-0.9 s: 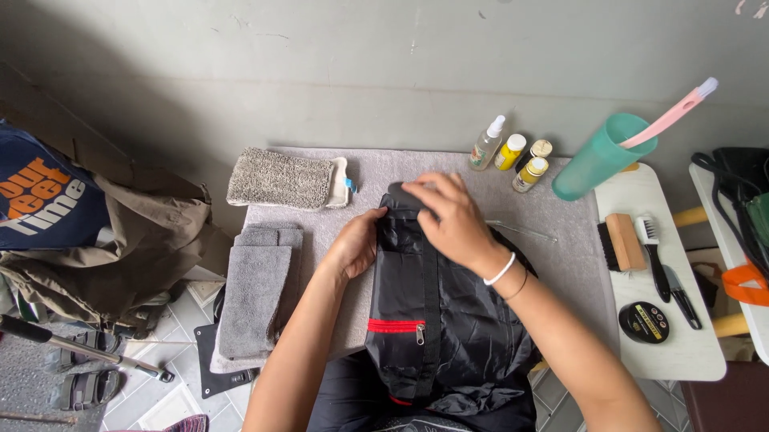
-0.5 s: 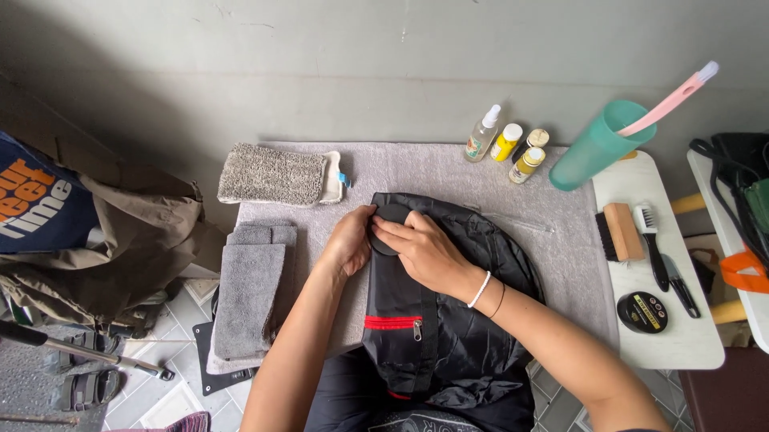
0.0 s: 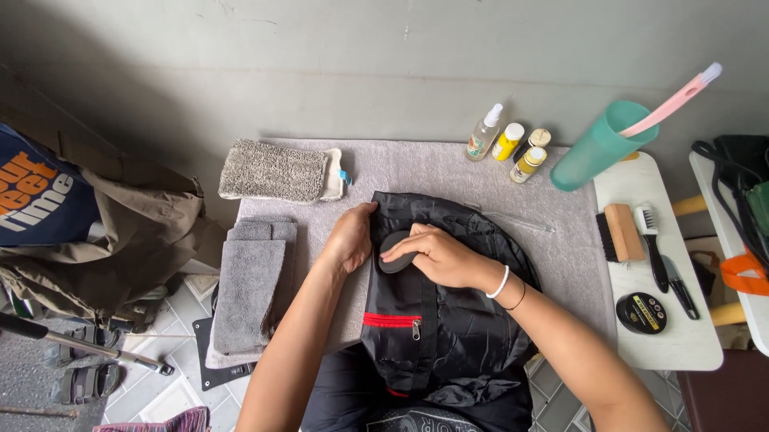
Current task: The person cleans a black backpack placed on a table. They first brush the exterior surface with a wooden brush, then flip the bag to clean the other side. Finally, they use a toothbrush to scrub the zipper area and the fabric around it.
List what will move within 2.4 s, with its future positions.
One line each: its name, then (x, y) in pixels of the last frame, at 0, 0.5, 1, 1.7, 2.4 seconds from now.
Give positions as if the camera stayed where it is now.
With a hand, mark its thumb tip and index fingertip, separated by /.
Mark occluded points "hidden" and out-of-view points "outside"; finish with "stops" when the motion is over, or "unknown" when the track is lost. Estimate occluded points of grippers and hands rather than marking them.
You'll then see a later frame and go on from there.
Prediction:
round black sponge pad: (396, 252) (408, 223) (401, 262) (397, 243) (395, 233)
left hand: (380, 195)/(386, 202) (392, 202)/(398, 213) (383, 209)/(388, 220) (384, 199)/(392, 211) (382, 198)/(392, 208)
right hand: (419, 255)/(388, 263) (424, 227)/(400, 210) (417, 260)/(402, 266) (410, 244)/(393, 242) (412, 238)/(388, 230)

